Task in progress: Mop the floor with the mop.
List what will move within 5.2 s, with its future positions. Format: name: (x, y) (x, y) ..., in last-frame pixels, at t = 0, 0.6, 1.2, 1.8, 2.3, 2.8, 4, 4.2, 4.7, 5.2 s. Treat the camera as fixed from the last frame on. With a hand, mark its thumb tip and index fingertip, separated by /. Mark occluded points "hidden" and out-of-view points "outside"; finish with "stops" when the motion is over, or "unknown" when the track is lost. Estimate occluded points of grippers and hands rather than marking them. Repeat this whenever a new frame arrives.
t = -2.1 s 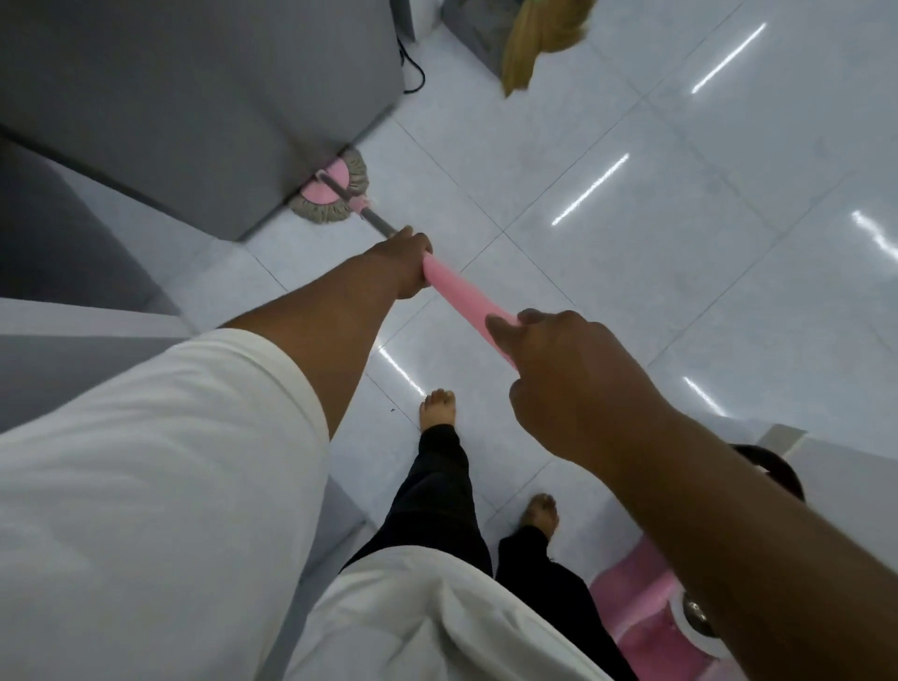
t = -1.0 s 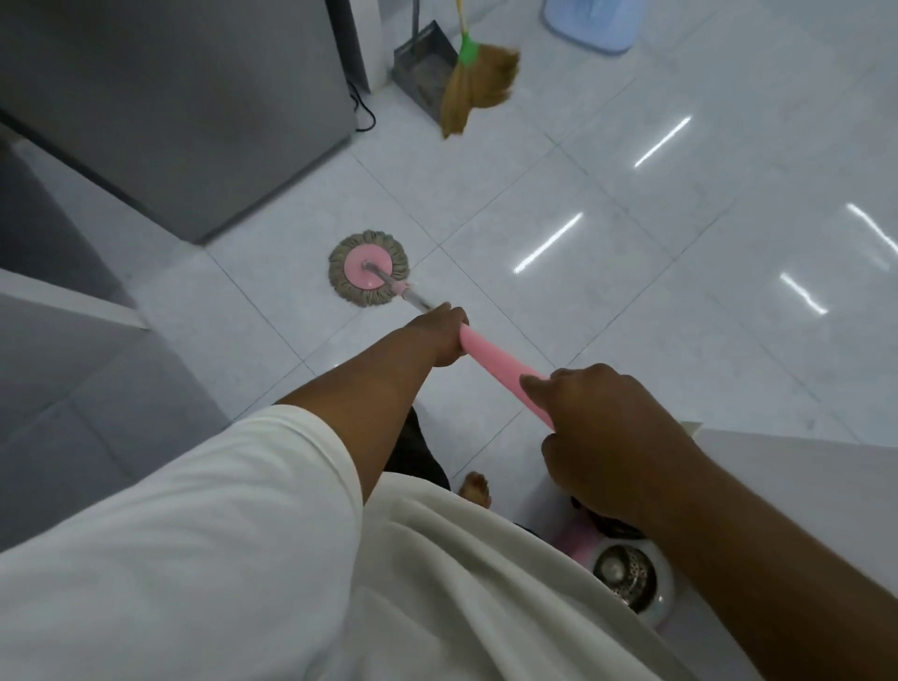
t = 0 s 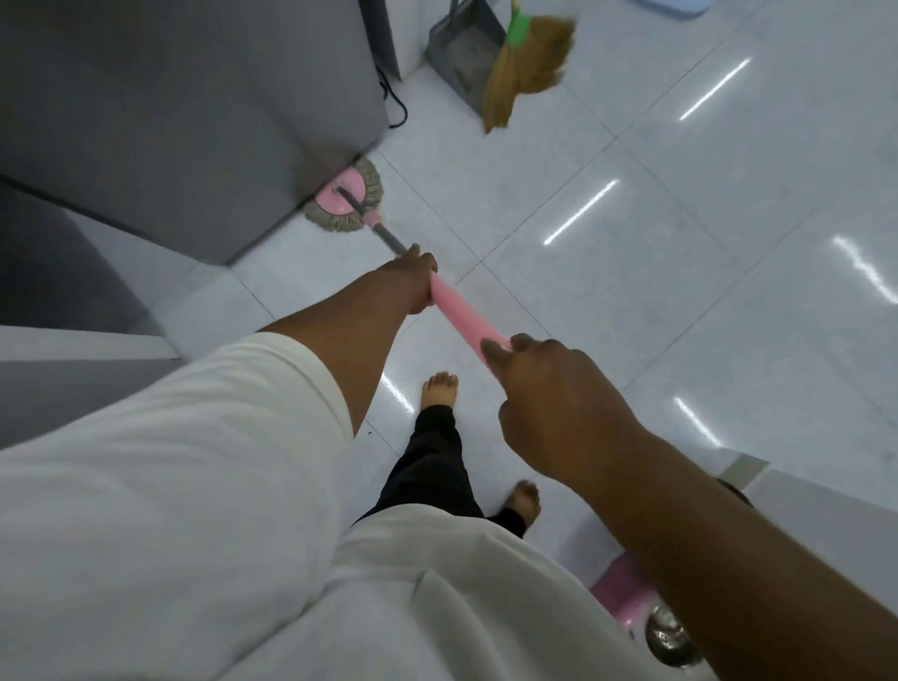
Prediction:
pink spin mop: (438, 289) (602, 478) (563, 391) (458, 204) (577, 353) (661, 433) (511, 202) (554, 276) (658, 432) (612, 261)
left hand: (423, 288)/(427, 259) (561, 441)/(558, 409) (537, 381)/(542, 351) (443, 215)/(448, 193) (541, 343)/(543, 313) (612, 409)/(613, 381) (483, 209)/(492, 188) (518, 276)/(525, 253) (603, 408)/(610, 376) (572, 280)/(581, 258)
right hand: (496, 384)/(482, 343) (757, 674)/(714, 603) (697, 550)/(661, 495) (522, 263)/(512, 236) (702, 480)/(669, 426) (862, 634)/(805, 563) (576, 265)/(563, 233) (633, 365)/(614, 318) (816, 634)/(770, 564) (738, 367)/(704, 328)

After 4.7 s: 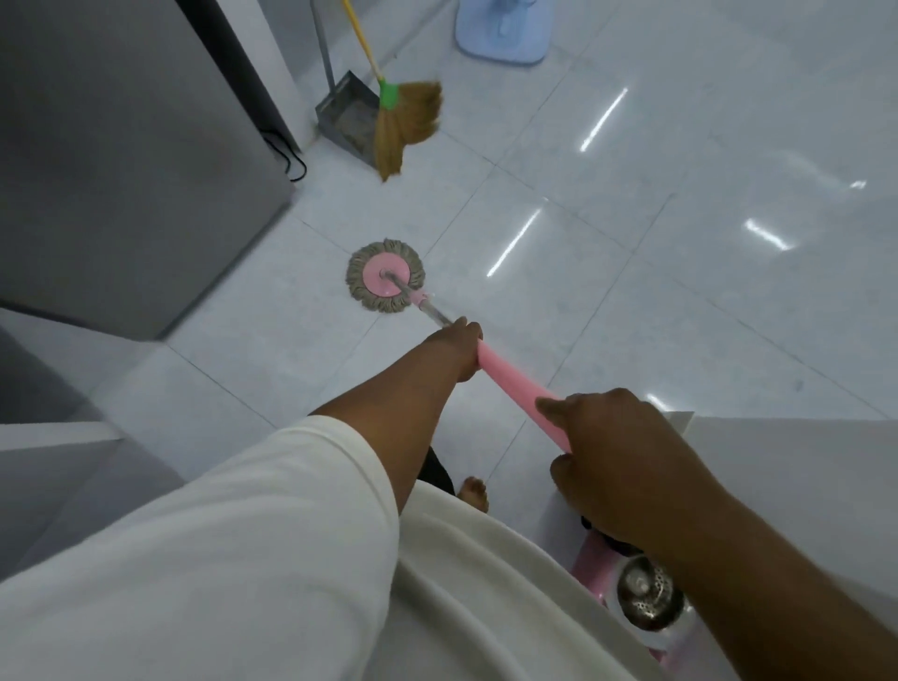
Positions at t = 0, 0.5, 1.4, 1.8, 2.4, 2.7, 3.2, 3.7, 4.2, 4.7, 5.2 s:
pink spin mop: (485, 355) (428, 234) (368, 142) (432, 263) (462, 292) (432, 217) (390, 271) (343, 363) (381, 195) (383, 182) (313, 360)
left hand: (470, 362)/(474, 336) (426, 265)/(432, 248) (366, 175)/(370, 163) (425, 279)/(429, 260) (452, 306)/(466, 296) (424, 244)/(441, 238) (400, 287)/(412, 274) (366, 364)/(384, 353) (393, 224)/(409, 218) (389, 206)/(412, 195) (342, 362)/(361, 350)
right hand: (560, 443)/(534, 409) (481, 270)/(464, 253) (390, 146)/(389, 131) (475, 302)/(459, 272) (490, 350)/(481, 310) (441, 238)/(444, 198) (379, 314)/(389, 283) (272, 452)/(298, 407) (335, 213)/(360, 193) (337, 192)/(360, 175) (212, 438)/(249, 402)

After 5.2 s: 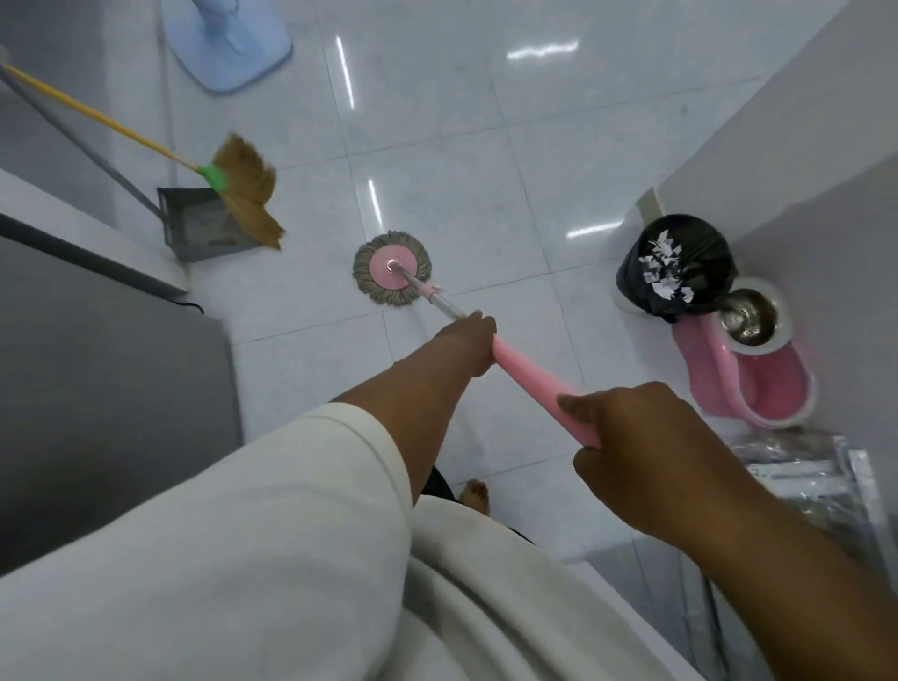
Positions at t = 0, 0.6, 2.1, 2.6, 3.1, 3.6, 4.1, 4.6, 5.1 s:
pink spin mop: (501, 351) (486, 335) (561, 372) (519, 251) (484, 164) (584, 316) (611, 352) (581, 193) (591, 217)
left hand: (486, 353)/(484, 334) (474, 344)/(478, 328) (536, 376)/(533, 354) (506, 276)/(506, 261) (471, 192)/(473, 179) (554, 325)/(553, 311) (581, 358)/(580, 340) (559, 225)/(558, 213) (562, 241)/(562, 225)
right hand: (575, 427)/(551, 390) (548, 420)/(532, 384) (648, 475)/(628, 434) (580, 302)/(573, 280) (515, 186)/(521, 164) (664, 410)/(639, 346) (721, 470)/(697, 387) (661, 252)/(661, 185) (675, 286)/(666, 217)

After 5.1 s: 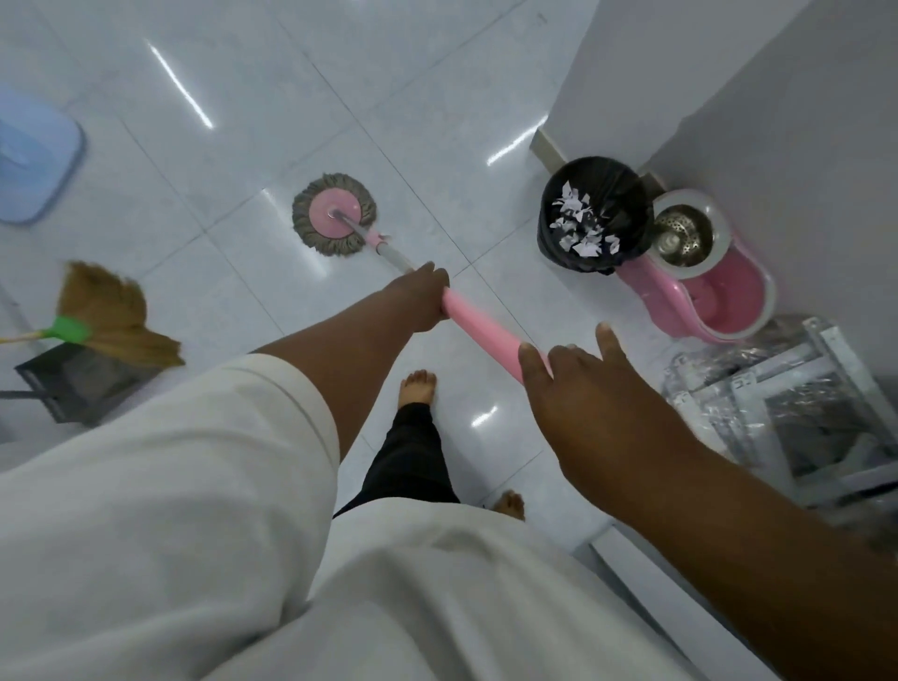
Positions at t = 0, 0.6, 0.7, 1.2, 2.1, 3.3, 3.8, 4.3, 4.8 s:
pink spin mop: (453, 303) (615, 499) (614, 494) (533, 315) (601, 410) (499, 178) (560, 270) (666, 480) (618, 319)
left hand: (444, 310)/(437, 286) (578, 469)/(573, 436) (575, 461)/(572, 429) (520, 329)/(517, 304) (569, 390)/(563, 365) (485, 202)/(489, 189) (536, 274)/(534, 256) (612, 458)/(600, 465) (587, 326)/(588, 313)
right hand: (563, 412)/(523, 327) outside/(760, 620) outside/(750, 602) (675, 470)/(650, 384) (744, 583)/(708, 492) (573, 231)/(559, 195) (650, 366)/(635, 311) outside/(786, 621) (719, 452)/(714, 378)

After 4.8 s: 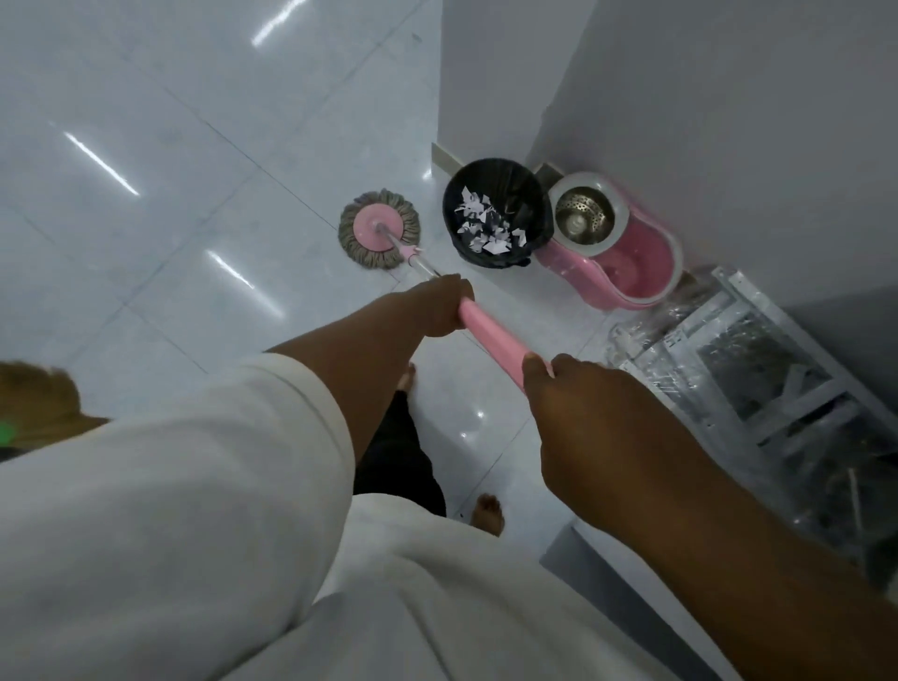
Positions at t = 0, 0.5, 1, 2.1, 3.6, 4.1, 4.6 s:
pink spin mop: (469, 313) (368, 138) (391, 214) (387, 247) (265, 382) (246, 133) (317, 99)
left hand: (466, 323)/(468, 311) (377, 164)/(380, 157) (394, 218)/(397, 197) (396, 259)/(409, 243) (309, 372)/(314, 362) unknown
right hand: (536, 420)/(527, 353) (402, 165)/(407, 154) (414, 258)/(409, 214) (373, 330)/(390, 260) (170, 553)/(201, 471) (216, 244)/(254, 190) (253, 117)/(278, 96)

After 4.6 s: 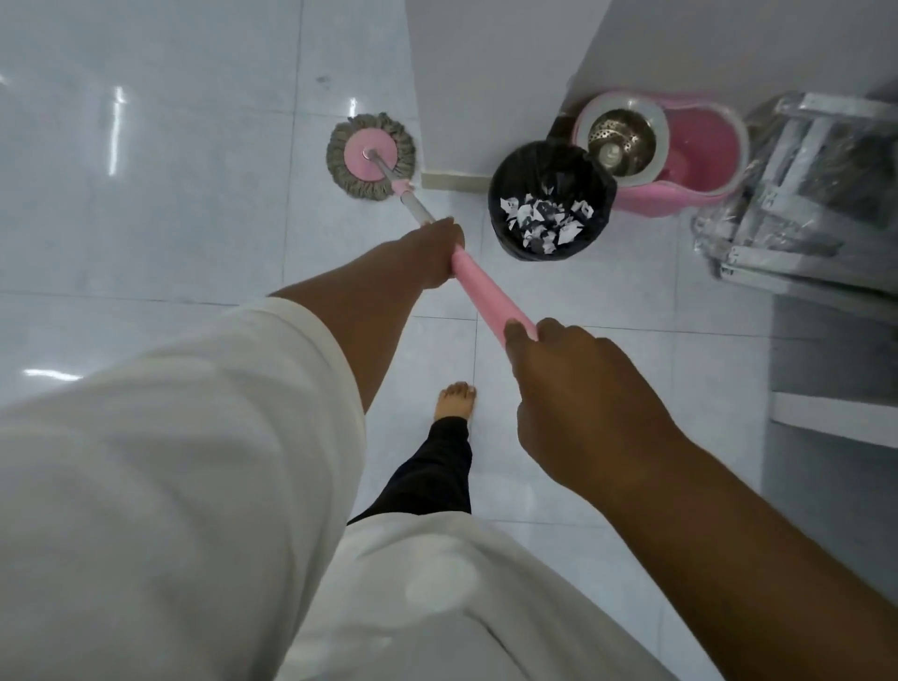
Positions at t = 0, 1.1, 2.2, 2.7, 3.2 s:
pink spin mop: (462, 264) (495, 618) outside outside (634, 498)
left hand: (446, 259)/(449, 232) (484, 540)/(501, 509) (477, 619)/(487, 600) (555, 642)/(556, 615) (615, 454)/(626, 443)
right hand: (529, 368)/(515, 319) outside outside outside outside/(640, 638)

